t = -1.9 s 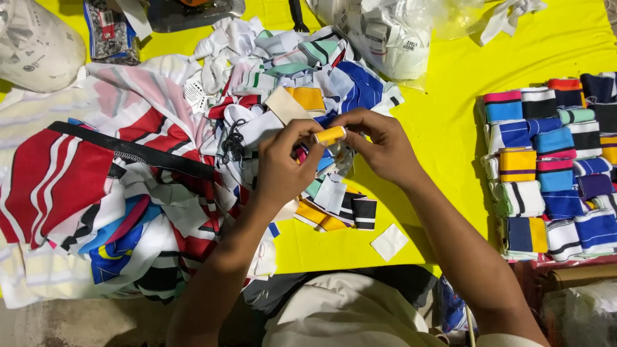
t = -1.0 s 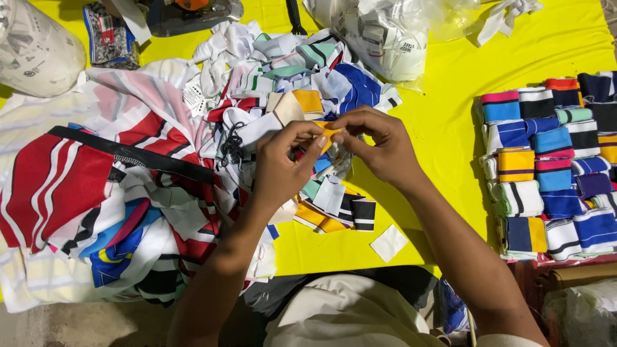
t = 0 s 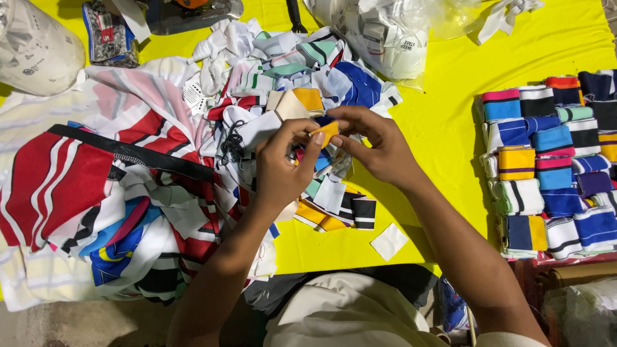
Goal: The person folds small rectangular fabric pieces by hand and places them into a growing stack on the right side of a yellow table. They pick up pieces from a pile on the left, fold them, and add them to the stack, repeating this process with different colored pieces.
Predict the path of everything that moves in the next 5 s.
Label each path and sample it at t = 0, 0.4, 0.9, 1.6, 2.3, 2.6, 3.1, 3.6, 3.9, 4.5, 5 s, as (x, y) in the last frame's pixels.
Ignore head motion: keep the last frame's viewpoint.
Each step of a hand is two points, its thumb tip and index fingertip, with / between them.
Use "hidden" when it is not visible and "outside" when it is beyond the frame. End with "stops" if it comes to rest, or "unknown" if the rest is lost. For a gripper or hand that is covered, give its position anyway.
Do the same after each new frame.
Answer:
left hand: (321, 135)/(319, 130) (314, 132)/(307, 115) (329, 141)/(319, 126) (333, 139)/(329, 124) (331, 138)/(328, 129) (329, 141)/(327, 133) (321, 137)/(317, 127) (321, 141)/(315, 130) (321, 143)/(312, 129) (319, 140)/(315, 116) (327, 136)/(326, 127)
right hand: (337, 143)/(328, 112) (339, 140)/(338, 117) (340, 136)/(333, 120) (339, 137)/(331, 122) (338, 135)/(333, 126) (336, 137)/(327, 124) (333, 143)/(323, 127) (332, 143)/(320, 127) (327, 156)/(317, 133) (335, 139)/(340, 123) (333, 140)/(327, 122)

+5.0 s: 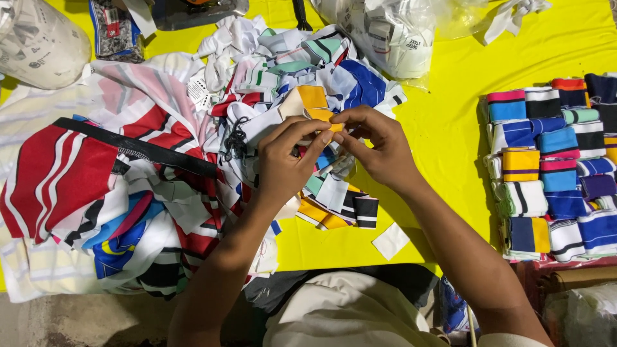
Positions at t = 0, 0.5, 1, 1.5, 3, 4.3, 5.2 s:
right hand: (338, 137)/(332, 120) (339, 135)/(334, 124) (342, 133)/(338, 124) (343, 136)/(348, 114) (342, 135)/(332, 126) stops

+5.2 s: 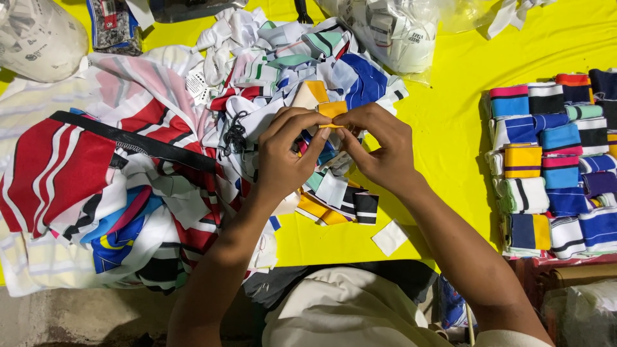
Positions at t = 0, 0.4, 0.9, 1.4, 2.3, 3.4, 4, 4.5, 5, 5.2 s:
left hand: (328, 129)/(330, 120) (329, 130)/(331, 121) (334, 134)/(330, 128) (327, 127)/(318, 110) (331, 131)/(332, 117) (330, 135)/(332, 119) (335, 134)/(331, 120) (329, 133)/(327, 118) (326, 129)/(323, 112) (327, 131)/(319, 106)
right hand: (340, 131)/(334, 120) (339, 129)/(335, 116) (346, 125)/(340, 112) (344, 126)/(345, 104) (340, 131)/(335, 116) (341, 130)/(338, 120) (344, 128)/(338, 118) (346, 123)/(329, 106) (340, 128)/(335, 98) (336, 136)/(345, 103)

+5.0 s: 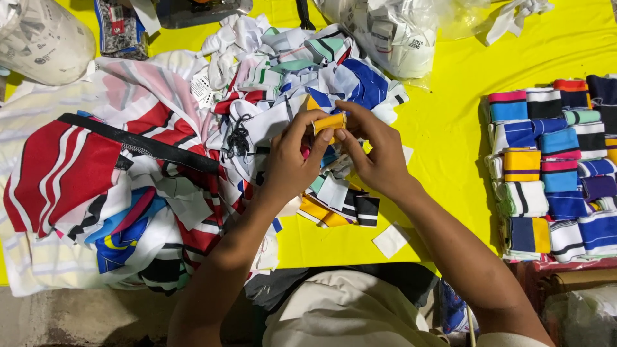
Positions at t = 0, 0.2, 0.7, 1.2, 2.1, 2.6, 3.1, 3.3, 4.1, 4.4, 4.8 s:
yellow patchwork fabric strip: (329, 123) (329, 122) (331, 118) (332, 125) (336, 128) (340, 122) (335, 124) (335, 127) (338, 129) (341, 133) (338, 129)
left hand: (328, 132)/(326, 116) (329, 133)/(322, 109) (335, 138)/(328, 129) (333, 134)/(329, 121) (328, 131)/(332, 117) (334, 137)/(329, 106) (327, 136)/(332, 119) (327, 136)/(332, 117) (329, 135)/(332, 123) (336, 137)/(330, 128) (330, 135)/(323, 127)
right hand: (342, 131)/(337, 102) (338, 139)/(347, 107) (346, 134)/(356, 118) (339, 140)/(336, 121) (344, 134)/(340, 120) (351, 128)/(359, 102) (339, 139)/(338, 118) (340, 138)/(337, 117) (346, 133)/(342, 122) (350, 129)/(346, 123) (345, 133)/(337, 122)

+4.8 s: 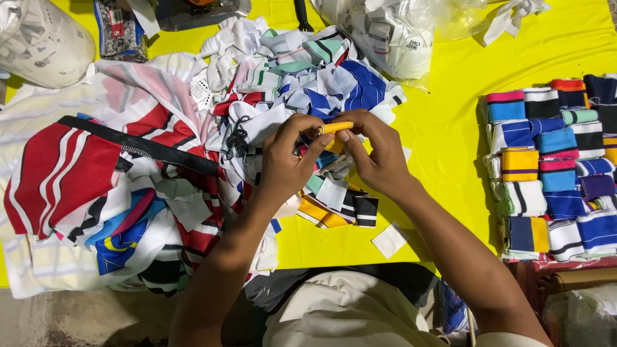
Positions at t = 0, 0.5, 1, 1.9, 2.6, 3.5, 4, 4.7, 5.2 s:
left hand: (328, 136)/(322, 128) (320, 131)/(319, 122) (332, 140)/(331, 117) (327, 134)/(327, 124) (320, 130)/(317, 110) (323, 130)/(324, 105) (327, 136)/(328, 113) (327, 134)/(330, 129) (331, 137)/(332, 123)
right hand: (343, 133)/(336, 122) (341, 134)/(346, 111) (344, 132)/(344, 112) (339, 136)/(335, 122) (345, 130)/(350, 120) (334, 141)/(332, 121) (343, 133)/(339, 113) (344, 131)/(337, 121) (341, 134)/(338, 122)

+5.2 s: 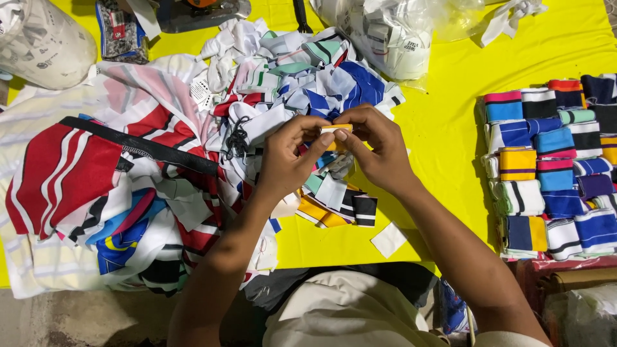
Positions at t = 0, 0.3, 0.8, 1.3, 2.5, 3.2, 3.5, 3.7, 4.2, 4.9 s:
yellow patchwork fabric strip: (335, 134) (333, 129) (337, 135) (330, 143) (609, 164) (604, 178) (596, 176) stops
blue and white fabric strip: (347, 91) (347, 91) (347, 91) (347, 91) (347, 91) (347, 91) (347, 91) (347, 91) (346, 112) (345, 129)
left hand: (330, 136)/(330, 122) (327, 132)/(328, 122) (328, 136)/(338, 127) (333, 148)/(337, 126) (610, 158)/(608, 157) (600, 182)/outside outside (567, 146)/(573, 144) (337, 119)/(347, 111) (295, 125)/(300, 117)
right hand: (340, 134)/(337, 121) (341, 131)/(337, 121) (345, 134)/(337, 121) (339, 155)/(338, 129) outside/(615, 172) (606, 194)/(611, 178) outside outside/(610, 177) (354, 160)/(344, 128) (379, 94)/(369, 89)

